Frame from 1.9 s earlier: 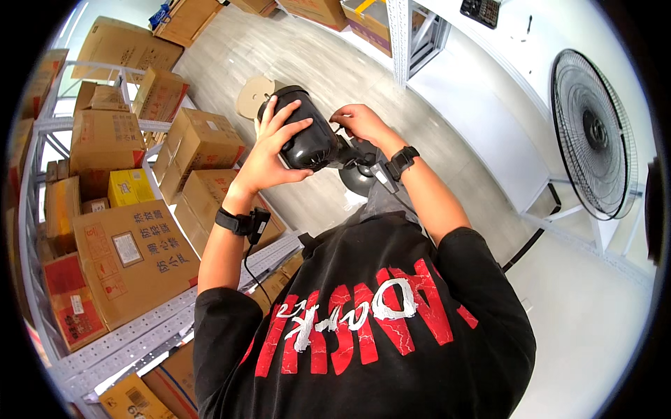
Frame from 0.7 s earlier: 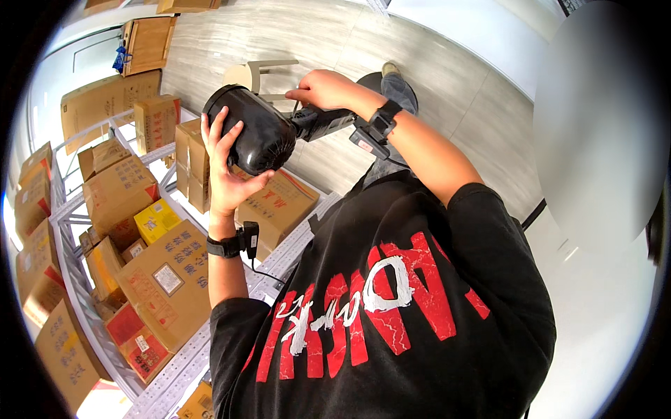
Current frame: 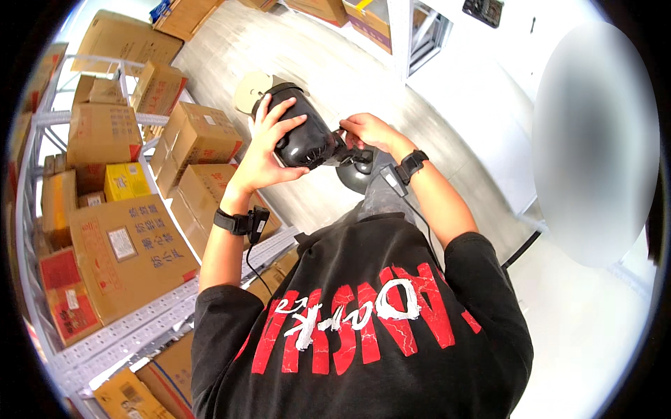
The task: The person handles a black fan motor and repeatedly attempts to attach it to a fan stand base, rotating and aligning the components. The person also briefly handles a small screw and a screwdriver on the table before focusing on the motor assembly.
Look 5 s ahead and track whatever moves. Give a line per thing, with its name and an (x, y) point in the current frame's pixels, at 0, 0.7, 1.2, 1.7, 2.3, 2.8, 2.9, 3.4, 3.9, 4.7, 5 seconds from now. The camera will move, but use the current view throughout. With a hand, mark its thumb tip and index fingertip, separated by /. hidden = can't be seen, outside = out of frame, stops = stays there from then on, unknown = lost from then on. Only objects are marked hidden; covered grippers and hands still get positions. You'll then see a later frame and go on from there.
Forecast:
left hand: (301, 170)/(305, 122) (307, 169)/(308, 122) (310, 169)/(299, 120) (315, 168)/(307, 122) (291, 135)/(308, 126) (300, 144)/(301, 134) (299, 142)/(300, 132) (307, 142)/(295, 135) (315, 149)/(308, 126) (309, 124)/(300, 104) (303, 116)/(277, 96)
right hand: (340, 125)/(339, 136) (343, 120)/(340, 128) (343, 115)/(338, 121) (350, 110)/(344, 116) (350, 116)/(342, 121) (350, 115)/(344, 120) (351, 115)/(345, 118) (352, 122)/(349, 116) (351, 124)/(348, 127) (335, 117)/(337, 129) (327, 122)/(329, 125)

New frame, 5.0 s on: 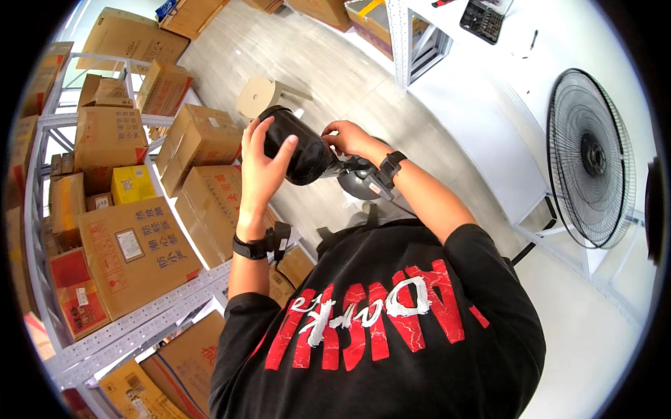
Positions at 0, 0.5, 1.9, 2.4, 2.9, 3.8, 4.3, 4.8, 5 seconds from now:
black fan motor: (295, 145) (280, 154) (288, 157) (292, 154) (291, 152) (292, 155) (288, 159) (281, 166) (278, 168)
left hand: (295, 141)/(271, 121) (288, 162)/(246, 155) (289, 175)/(273, 161) (292, 174)/(277, 161) (290, 171)/(280, 158) (292, 172)/(283, 160) (278, 183)/(289, 173) (270, 193)/(280, 181) (266, 197)/(277, 183)
right hand: (322, 139)/(324, 141) (321, 158)/(319, 156) (327, 151)/(327, 146) (324, 145)/(326, 142) (329, 145)/(332, 143) (330, 144)/(331, 143) (326, 147)/(327, 147) (326, 161)/(335, 160) (326, 157)/(336, 158)

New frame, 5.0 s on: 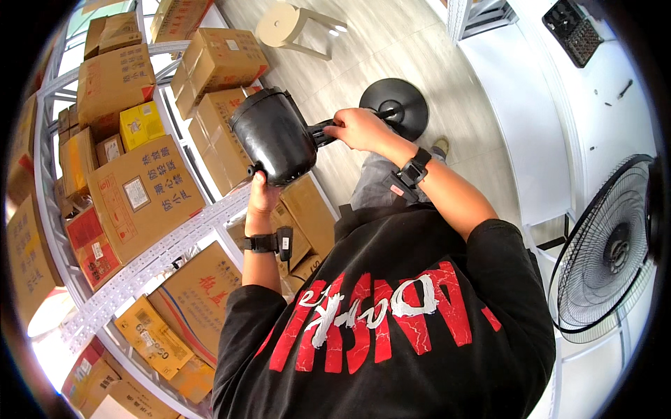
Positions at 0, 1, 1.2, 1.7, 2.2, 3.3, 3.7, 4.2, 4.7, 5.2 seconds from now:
black fan motor: (274, 136) (260, 149) (261, 149) (276, 143) (285, 125) (282, 118) (290, 111) (291, 115) (291, 111) (288, 118)
left hand: (255, 175)/(274, 148) (239, 192)/(253, 163) (242, 192)/(256, 162) (257, 183)/(274, 158) (276, 155)/(279, 125) (284, 144)/(278, 103) (290, 137)/(281, 99) (292, 138)/(278, 104) (291, 134)/(281, 97) (286, 143)/(276, 106)
right hand: (328, 133)/(341, 132) (330, 142)/(337, 134) (327, 137)/(333, 132) (326, 134)/(335, 135) (340, 116)/(346, 127) (348, 88)/(346, 93) (353, 90)/(352, 91) (349, 93)/(347, 94) (358, 97)/(357, 102) (363, 92)/(356, 82)

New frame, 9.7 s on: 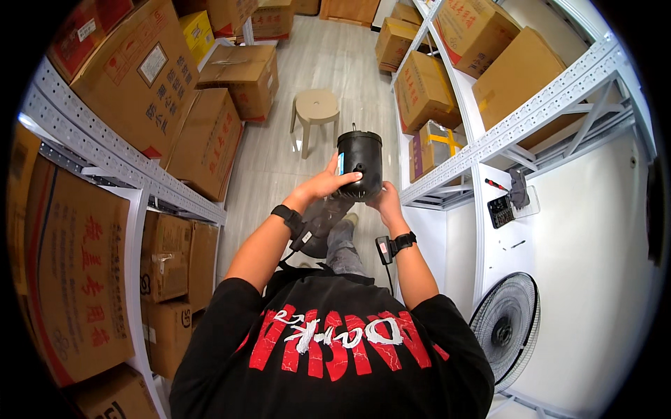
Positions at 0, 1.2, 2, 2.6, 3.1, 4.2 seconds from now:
black fan motor: hidden (358, 166) (354, 163) (345, 159) stops
right hand: (374, 188)/(373, 183) (368, 193)/(366, 188) (366, 184)/(362, 185) (359, 189)/(360, 181) (359, 190)/(359, 181) (361, 177)/(358, 184)

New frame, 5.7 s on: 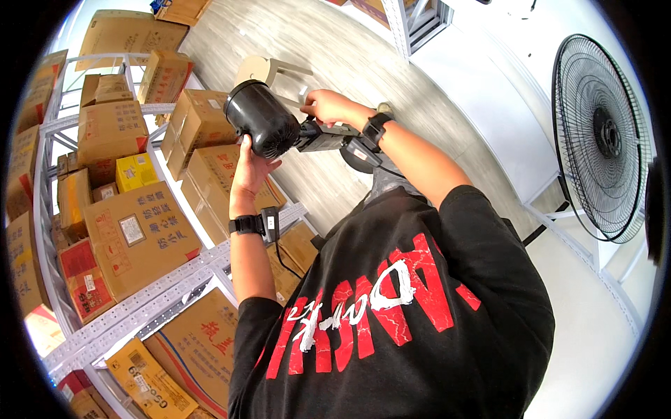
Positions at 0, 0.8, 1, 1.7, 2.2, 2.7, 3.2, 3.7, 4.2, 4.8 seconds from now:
left hand: (243, 134)/(267, 130) (246, 126)/(268, 128) (252, 118)/(254, 122) (246, 129)/(267, 130) (250, 130)/(267, 127) (251, 131)/(267, 126) (252, 132)/(266, 127) (249, 134)/(266, 129) (239, 140)/(264, 132) (245, 138)/(266, 131)
right hand: (300, 111)/(305, 112) (309, 122)/(309, 113) (306, 118)/(314, 114) (305, 115)/(318, 119) (307, 115)/(316, 114) (309, 120)/(313, 112) (306, 118)/(310, 110) (304, 114)/(315, 117) (300, 116)/(313, 125) (303, 116)/(311, 111)

